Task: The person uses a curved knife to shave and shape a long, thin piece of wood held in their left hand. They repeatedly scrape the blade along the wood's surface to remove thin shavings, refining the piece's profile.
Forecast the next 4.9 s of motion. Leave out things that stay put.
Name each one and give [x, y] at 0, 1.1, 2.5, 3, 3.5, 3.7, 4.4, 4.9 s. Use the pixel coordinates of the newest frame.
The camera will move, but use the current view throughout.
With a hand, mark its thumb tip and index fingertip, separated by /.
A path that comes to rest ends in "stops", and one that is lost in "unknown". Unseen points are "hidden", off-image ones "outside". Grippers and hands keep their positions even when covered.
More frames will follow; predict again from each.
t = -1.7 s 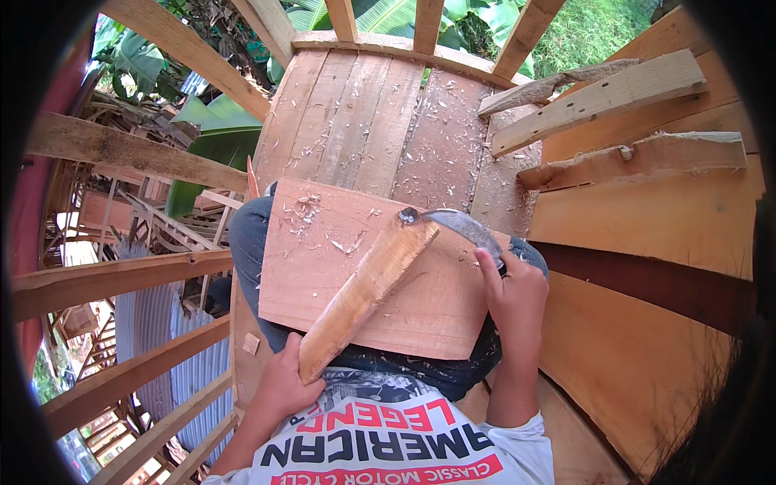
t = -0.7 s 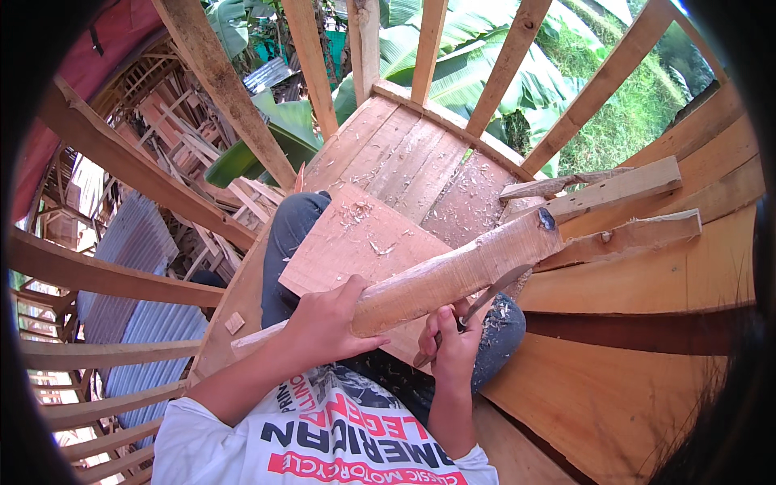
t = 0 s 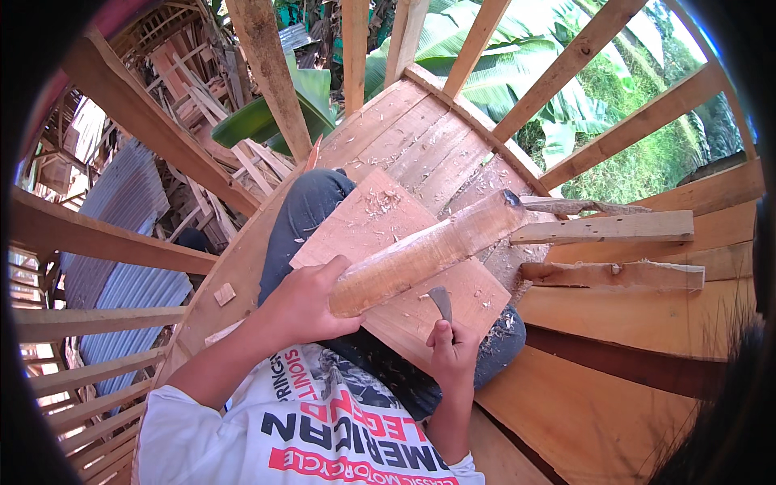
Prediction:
long wooden piece: [406, 264] [415, 259] [408, 302] [468, 290] [457, 299] [454, 287] [453, 294] [454, 298]
curved knife: [445, 310] [433, 317] [550, 315] [490, 313] [499, 313] [485, 322] [449, 319] [436, 333]
left hand: [359, 320]/[347, 272] [354, 328]/[342, 281] [338, 368]/[341, 329] [396, 350]/[399, 298] [357, 356]/[368, 358] [366, 342]/[369, 345] [359, 362]/[359, 357] [352, 362]/[354, 359]
right hand: [438, 319]/[429, 340] [427, 320]/[453, 336] [543, 321]/[526, 351] [454, 302]/[450, 303] [470, 304]/[455, 307] [471, 326]/[444, 329] [438, 316]/[472, 335] [425, 332]/[454, 352]

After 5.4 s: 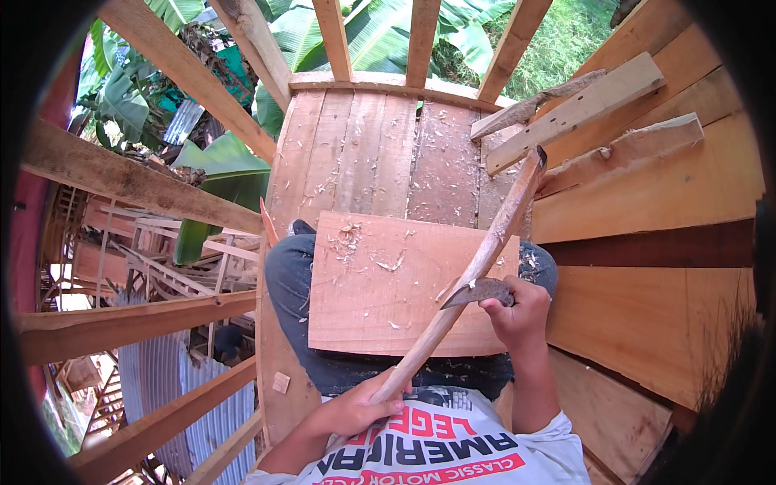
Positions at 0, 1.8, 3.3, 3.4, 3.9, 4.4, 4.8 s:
long wooden piece: [463, 291] [471, 294] [458, 269] [455, 266] [450, 289] [443, 293] [426, 307]
curved knife: [489, 290] [449, 337] [436, 343] [445, 334] [510, 276] [457, 321] [440, 348]
left hand: [405, 402]/[409, 388] [398, 402]/[400, 385] [386, 380]/[385, 350] [387, 379]/[383, 349] [386, 383]/[377, 361] [385, 386]/[373, 362] [383, 397]/[372, 380]
right hand: [465, 311]/[505, 305] [454, 329]/[481, 322] [434, 355]/[462, 347] [440, 348]/[471, 341] [498, 292]/[516, 306] [463, 325]/[489, 329] [447, 354]/[476, 354]

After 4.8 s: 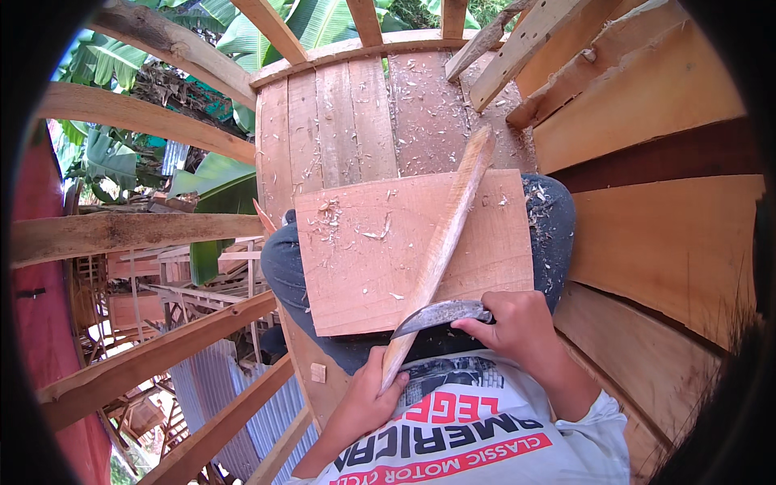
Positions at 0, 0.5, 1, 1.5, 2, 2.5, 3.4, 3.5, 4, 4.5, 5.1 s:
long wooden piece: [434, 267] [435, 278] [446, 278] [449, 275] [446, 274] [452, 275] [453, 274] [455, 275] [463, 279] [466, 276] [437, 284]
curved knife: [455, 310] [510, 224] [462, 306] [541, 207] [475, 275] [462, 299] [457, 306] [488, 256] [478, 312] [559, 212] [479, 276]
left hand: [406, 373]/[393, 355] [409, 380]/[398, 363] [413, 380]/[401, 363] [411, 381]/[400, 366] [414, 377]/[403, 363] [411, 387]/[407, 363] [415, 381]/[405, 362] [416, 381]/[405, 361] [416, 381]/[402, 358] [419, 382]/[400, 359] [393, 379]/[362, 358]
right hand: [462, 316]/[496, 310] [502, 249]/[533, 260] [458, 320]/[500, 306] [524, 233]/[556, 250] [470, 284]/[513, 274] [458, 313]/[500, 301] [452, 312]/[498, 300] [483, 266]/[525, 267] [467, 327]/[513, 307] [549, 229]/[570, 253] [489, 299]/[496, 303]

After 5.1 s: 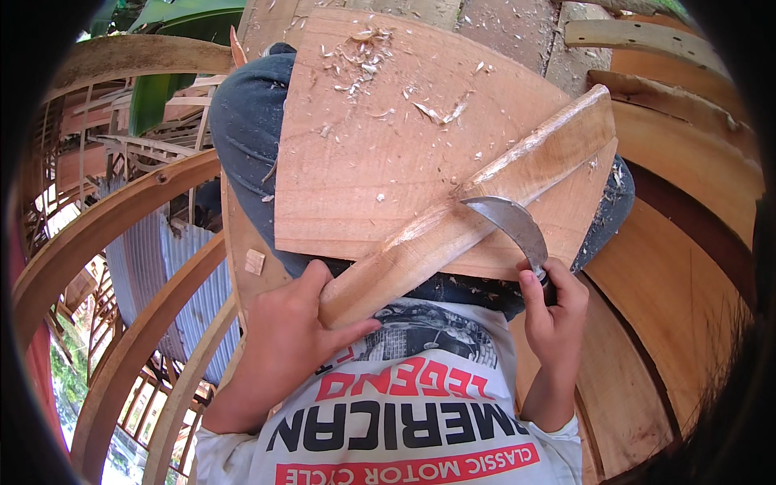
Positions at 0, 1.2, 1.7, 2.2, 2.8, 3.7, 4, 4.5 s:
long wooden piece: [467, 216] [483, 231] [488, 230] [486, 237] [487, 236] [484, 237] [488, 242] [467, 223]
curved knife: [523, 230] [597, 219] [584, 188] [535, 222] [601, 205] [551, 204] [644, 160] [634, 177]
left hand: [368, 325]/[331, 287] [387, 336]/[360, 323] [383, 339]/[361, 333] [384, 337]/[357, 326] [383, 334]/[357, 320] [380, 332]/[355, 315] [378, 338]/[357, 319] [362, 329]/[352, 307]
right hand: [527, 267]/[527, 272] [593, 240]/[588, 267] [588, 206]/[595, 241] [523, 242]/[556, 266] [586, 225]/[593, 257] [543, 217]/[569, 245] [639, 180]/[633, 224] [606, 192]/[600, 210]

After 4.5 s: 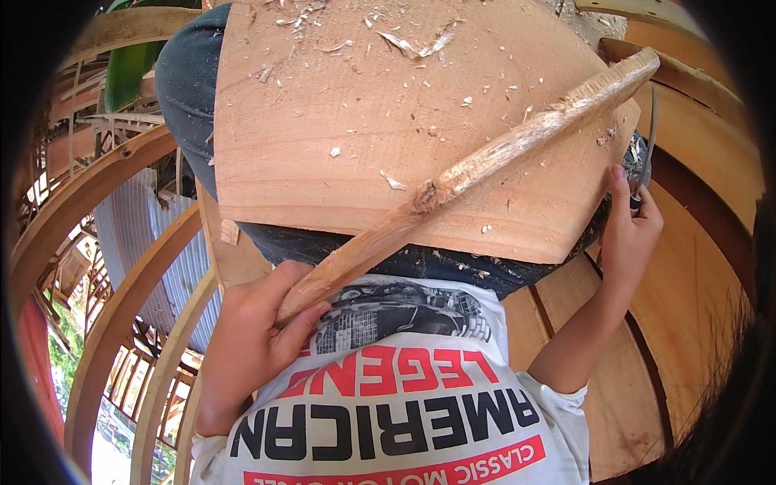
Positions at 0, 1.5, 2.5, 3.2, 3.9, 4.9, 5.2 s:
long wooden piece: [451, 187] [457, 193] [471, 207] [438, 203] [500, 165] [504, 148] [498, 137]
curved knife: [649, 155] [524, 227] [567, 223] [553, 214] [578, 193] [568, 177] [555, 170]
left hand: [325, 306]/[314, 282] [344, 301]/[310, 267] [351, 313]/[319, 275] [369, 304]/[329, 256] unknown
right hand: [617, 167]/[608, 186] [504, 253]/[550, 274] [548, 243]/[593, 270] [487, 230]/[491, 186] [502, 192]/[508, 170] [507, 192]/[505, 170] [492, 184]/[494, 167]

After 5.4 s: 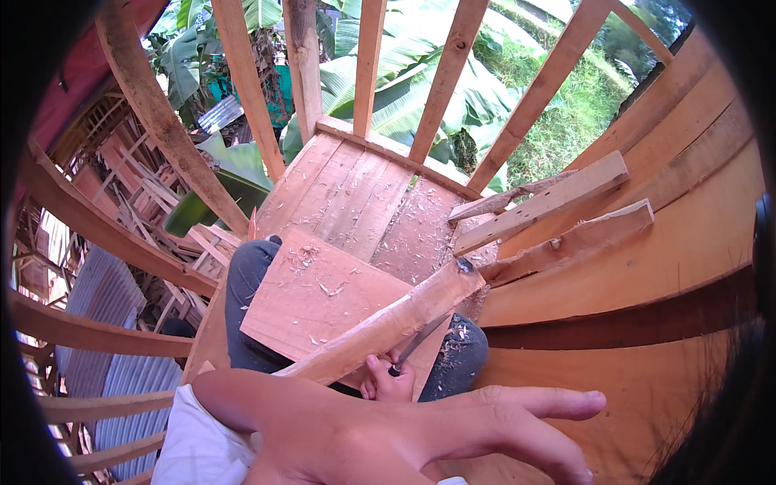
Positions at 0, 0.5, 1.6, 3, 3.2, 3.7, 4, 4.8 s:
long wooden piece: [378, 332] [388, 354] [409, 311] [378, 327] [362, 337] [375, 337] [364, 343] [370, 340]
curved knife: [410, 348] [434, 359] [398, 364] [426, 327] [442, 337] [396, 359] [426, 347] [382, 361]
left hand: outside [354, 367]/[365, 302] [337, 385]/[331, 357] [306, 402]/[303, 371] [296, 410]/[294, 382] [304, 417]/[303, 387] [295, 421]/[292, 396] [300, 420]/[301, 391]
right hand: [363, 356]/[369, 354] [407, 354]/[406, 365] [375, 369]/[414, 375] [406, 333]/[443, 354] [425, 338]/[444, 358] [374, 362]/[425, 369] [407, 348]/[433, 368] [362, 367]/[411, 367]

